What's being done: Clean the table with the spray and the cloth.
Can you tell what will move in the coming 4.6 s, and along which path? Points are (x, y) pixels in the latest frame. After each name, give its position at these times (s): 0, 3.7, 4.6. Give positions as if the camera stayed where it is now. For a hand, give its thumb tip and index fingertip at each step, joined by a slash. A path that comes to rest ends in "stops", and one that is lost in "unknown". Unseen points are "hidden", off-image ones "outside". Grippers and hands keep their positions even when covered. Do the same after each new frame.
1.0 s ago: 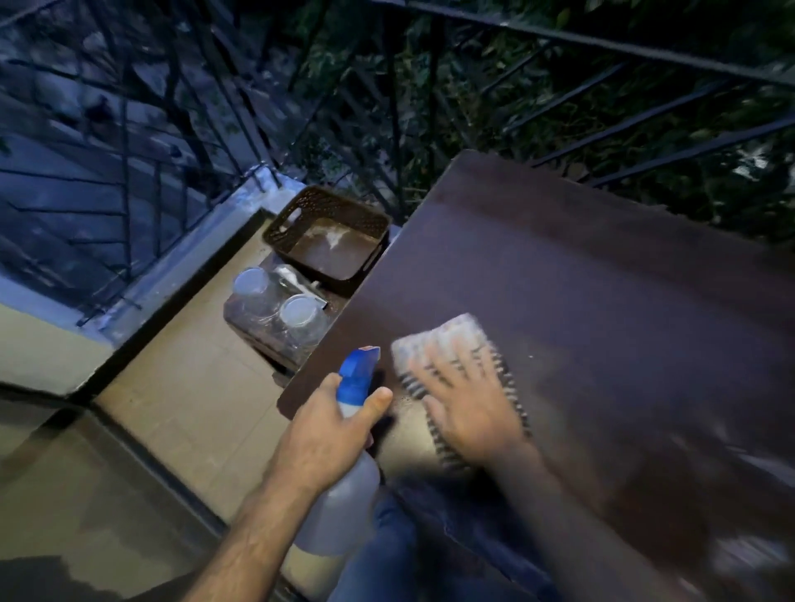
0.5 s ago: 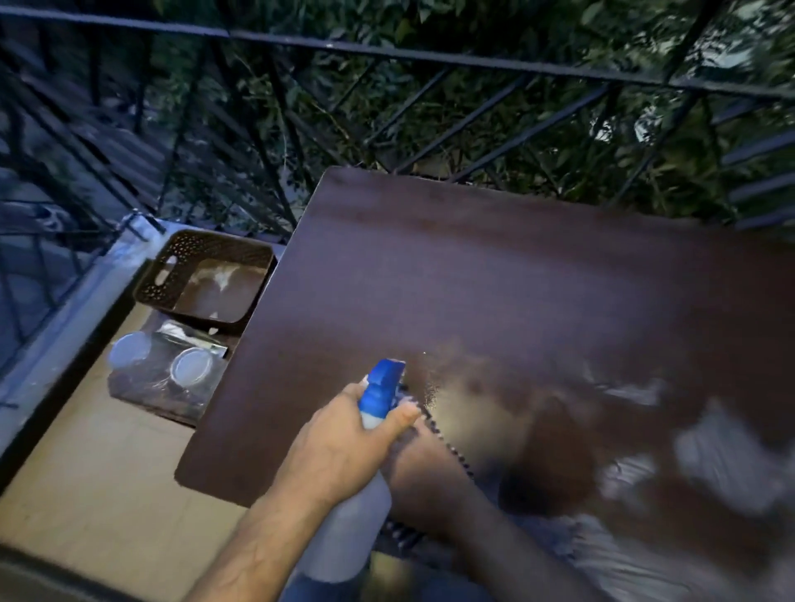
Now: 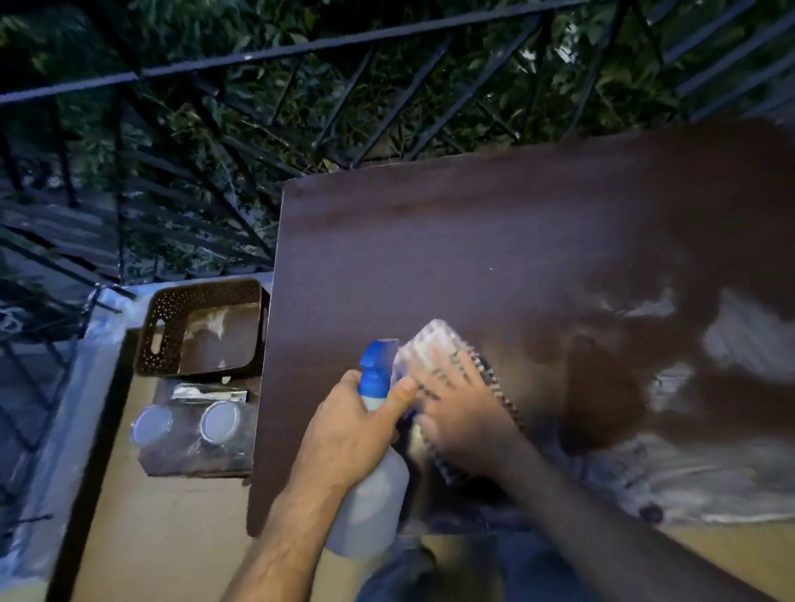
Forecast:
spray bottle with blue nozzle: (370, 462) (707, 449) (619, 385)
checkered cloth: (452, 391) (755, 493) outside
left hand: (404, 375)/(382, 399) outside/(732, 444) (690, 332)/(637, 357)
right hand: (424, 411)/(403, 373) (725, 471)/(759, 451) (786, 317)/outside

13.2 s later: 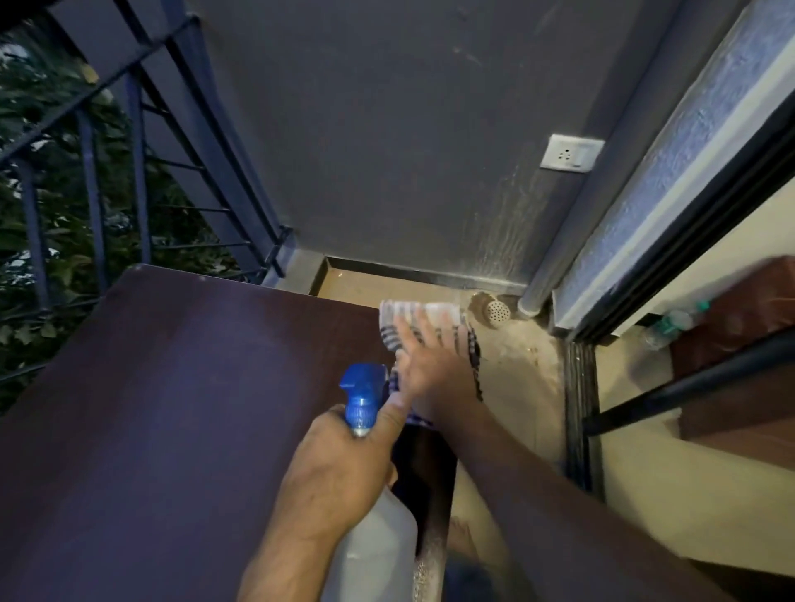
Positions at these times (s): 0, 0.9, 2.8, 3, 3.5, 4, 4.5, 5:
spray bottle with blue nozzle: (368, 509) (377, 512) hidden (135, 370) (132, 390) (131, 439) outside outside
checkered cloth: (430, 356) (441, 365) hidden (228, 327) (175, 296) (250, 364) (185, 451) outside
right hand: (395, 351)/(396, 312) (407, 370)/(409, 329) unknown

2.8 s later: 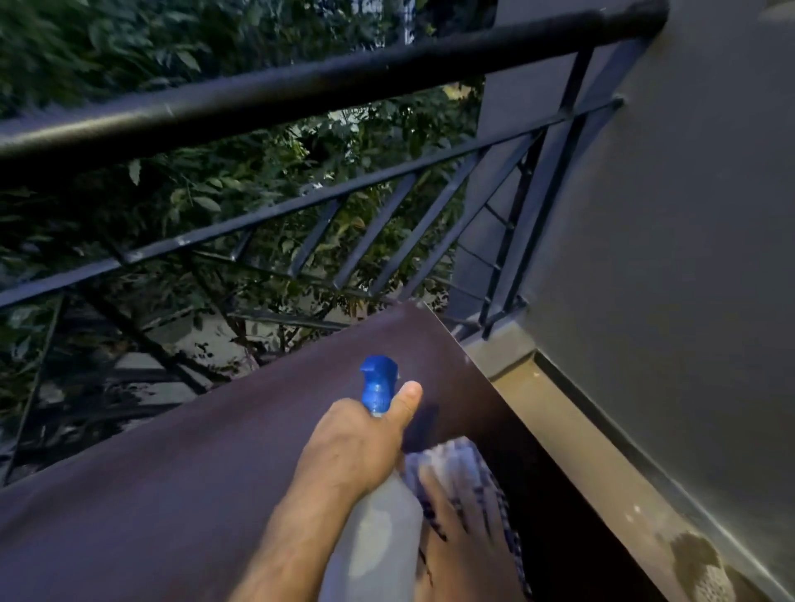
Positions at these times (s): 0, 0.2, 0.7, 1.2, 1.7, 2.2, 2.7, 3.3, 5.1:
spray bottle with blue nozzle: hidden (380, 451) (364, 468) (338, 541) outside outside hidden hidden hidden
checkered cloth: hidden (461, 433) (432, 355) (466, 514) (347, 533) outside outside outside outside

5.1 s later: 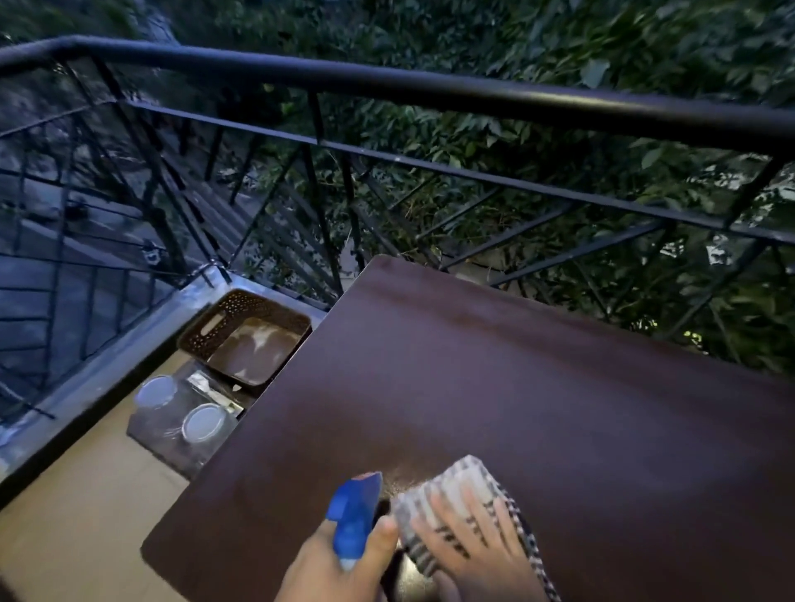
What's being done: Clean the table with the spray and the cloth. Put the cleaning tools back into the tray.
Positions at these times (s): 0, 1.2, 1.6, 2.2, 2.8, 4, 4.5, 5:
spray bottle with blue nozzle: (353, 565) hidden (183, 320) (218, 322) (214, 336) stops
checkered cloth: (472, 534) (349, 424) (254, 321) (262, 345) (261, 351) (267, 355) stops
clear glass cup: (160, 401) (160, 401) (160, 401) (160, 401) (160, 401) (160, 401) (165, 398) (121, 360)
clear glass cup: (207, 431) (207, 431) (207, 431) (207, 431) (207, 431) (207, 431) (210, 428) (198, 365)
right hand: (442, 559)/(426, 501) (345, 491)/(332, 479) (276, 294)/(264, 299) (268, 337)/(267, 337) (264, 352)/(275, 349) (193, 408)/(234, 419) (179, 431)/(233, 413) (158, 368)/(217, 348)

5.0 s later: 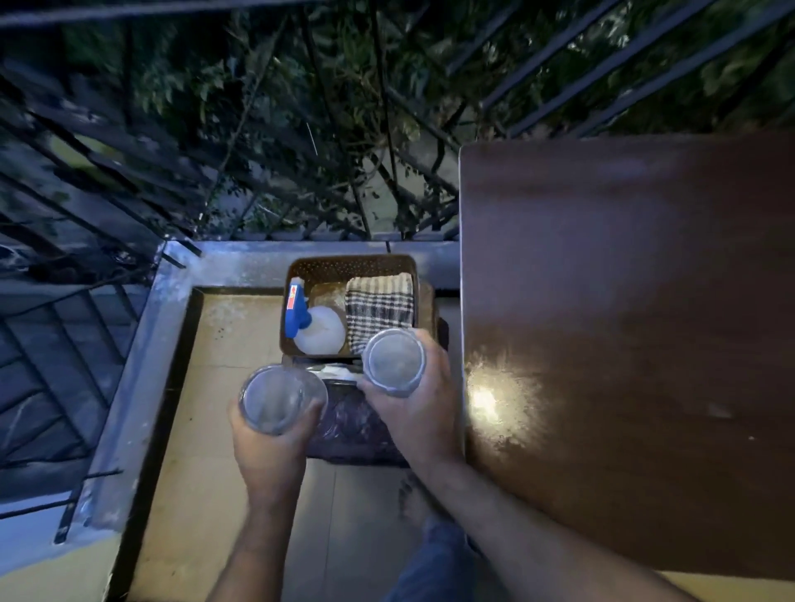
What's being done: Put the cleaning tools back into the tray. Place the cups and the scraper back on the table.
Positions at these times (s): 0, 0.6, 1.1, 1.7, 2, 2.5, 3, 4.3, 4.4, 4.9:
clear glass cup: (281, 398) (591, 351) (733, 286) stops
clear glass cup: (395, 362) (755, 351) outside outside stops
metal scraper: (335, 374) (335, 374) (335, 374) (335, 374) (335, 374) (335, 374) (335, 374) (342, 379) (342, 384) (422, 352)
left hand: (318, 406)/(269, 384) (649, 381)/(585, 321) (794, 310)/(731, 253) (789, 310)/(735, 250) (792, 311)/(730, 251) outside/(683, 256) (419, 382)/(351, 364) (318, 376)/(308, 359) (316, 378)/(306, 361) (385, 336)/(346, 311)
right hand: (358, 388)/(407, 334) (735, 377)/outside outside outside outside outside (574, 308)/(569, 296) (356, 392)/(355, 368) (357, 396)/(352, 372) (440, 384)/(438, 331)

